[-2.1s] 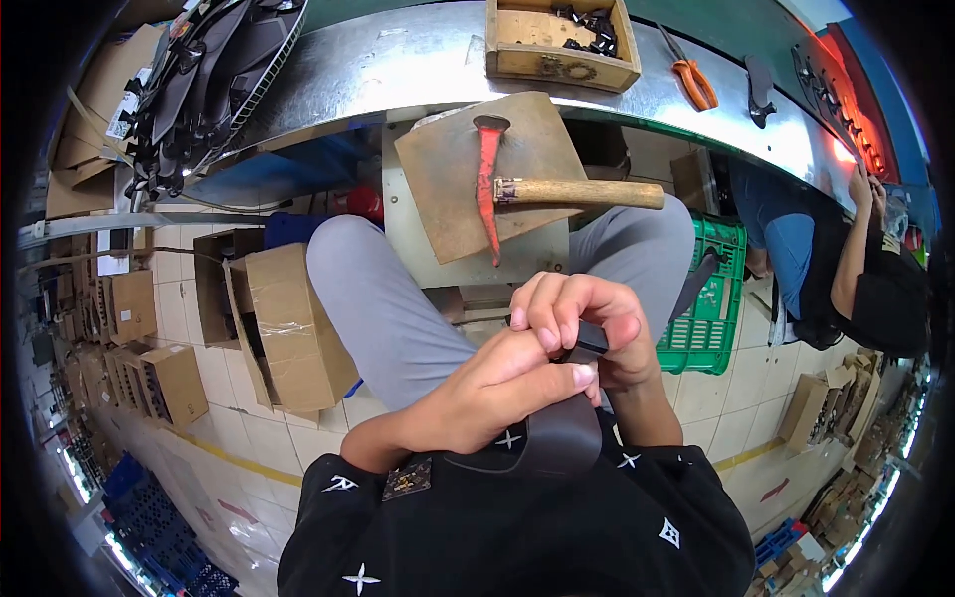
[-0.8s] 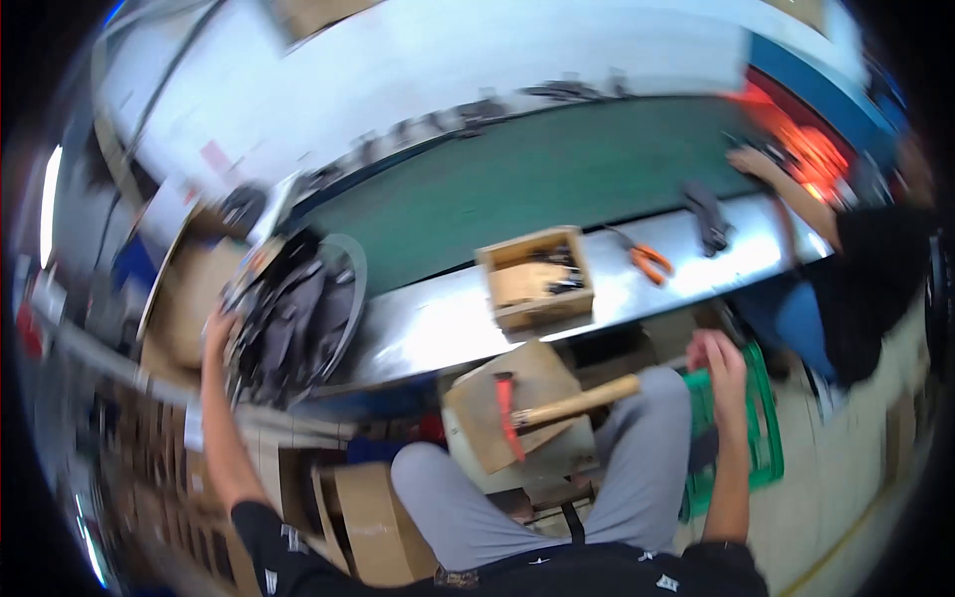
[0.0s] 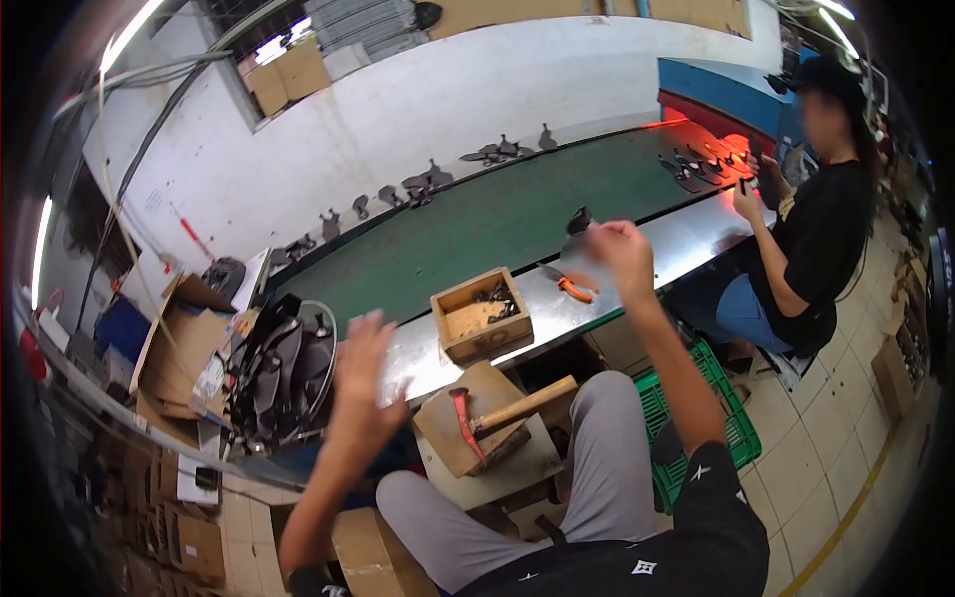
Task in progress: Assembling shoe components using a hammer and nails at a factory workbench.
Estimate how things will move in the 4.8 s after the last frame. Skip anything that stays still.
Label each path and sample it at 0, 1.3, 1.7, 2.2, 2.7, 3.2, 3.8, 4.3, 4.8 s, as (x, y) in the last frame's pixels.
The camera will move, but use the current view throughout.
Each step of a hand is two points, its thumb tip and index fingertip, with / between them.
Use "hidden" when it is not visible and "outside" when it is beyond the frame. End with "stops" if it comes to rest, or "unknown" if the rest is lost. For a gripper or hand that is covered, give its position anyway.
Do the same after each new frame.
red-headed hammer with wooden handle: (500, 416) (648, 426) (637, 383) (586, 401) (554, 417) (515, 385) (463, 383) (468, 392) (477, 390)
dark heeled shoe sole: (582, 245) (480, 447) (480, 447) (480, 447) (480, 447) (480, 447) (500, 454) stops
small black heel tip: hidden hidden (492, 319) (520, 449) (503, 455) (495, 420) (457, 401) (463, 405) (464, 398)
left hand: (406, 387)/(389, 328) (486, 315)/(481, 313) (480, 313)/(460, 323) (525, 470)/(498, 485) (500, 470)/(477, 461) (492, 446)/(453, 416) (469, 403)/(459, 393) (476, 408)/(465, 394) (471, 405)/(467, 396)
right hand: (594, 228)/(595, 231) (629, 441)/(626, 448) (608, 404)/(596, 398) (533, 456)/(529, 440) (515, 471)/(513, 441) (505, 424)/(495, 415) (465, 401)/(462, 392) (477, 402)/(468, 388) (495, 418)/(495, 404)

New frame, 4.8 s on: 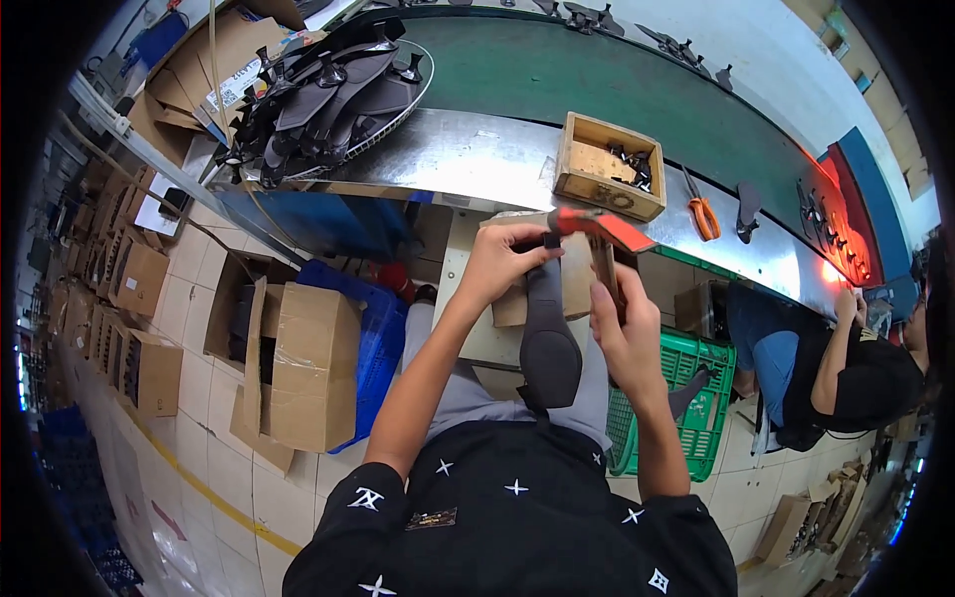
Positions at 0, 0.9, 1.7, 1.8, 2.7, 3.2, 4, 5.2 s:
red-headed hammer with wooden handle: (601, 249) (783, 295) (646, 239) (590, 243) (572, 286) (572, 286) (572, 286) (631, 268)
dark heeled shoe sole: (548, 328) (550, 327) (550, 362) (555, 406) (552, 544) (538, 548) (602, 471) (566, 319)
small black heel tip: (549, 240) (551, 241) (562, 294) (574, 324) (617, 493) (609, 523) (618, 383) (557, 243)
left hand: (554, 253)/(554, 241) (559, 280)/(506, 195) (553, 307)/(556, 290) (572, 355)/(562, 346) (602, 515)/(603, 525) (591, 548)/(598, 547) (615, 413)/(584, 429) (558, 258)/(551, 241)
right hand: (595, 291)/(599, 274) (714, 326)/(722, 283) (636, 270)/(641, 249) (605, 272)/(609, 246) (620, 515)/(601, 475) (618, 544)/(604, 494) (655, 395)/(611, 358) (630, 319)/(632, 296)

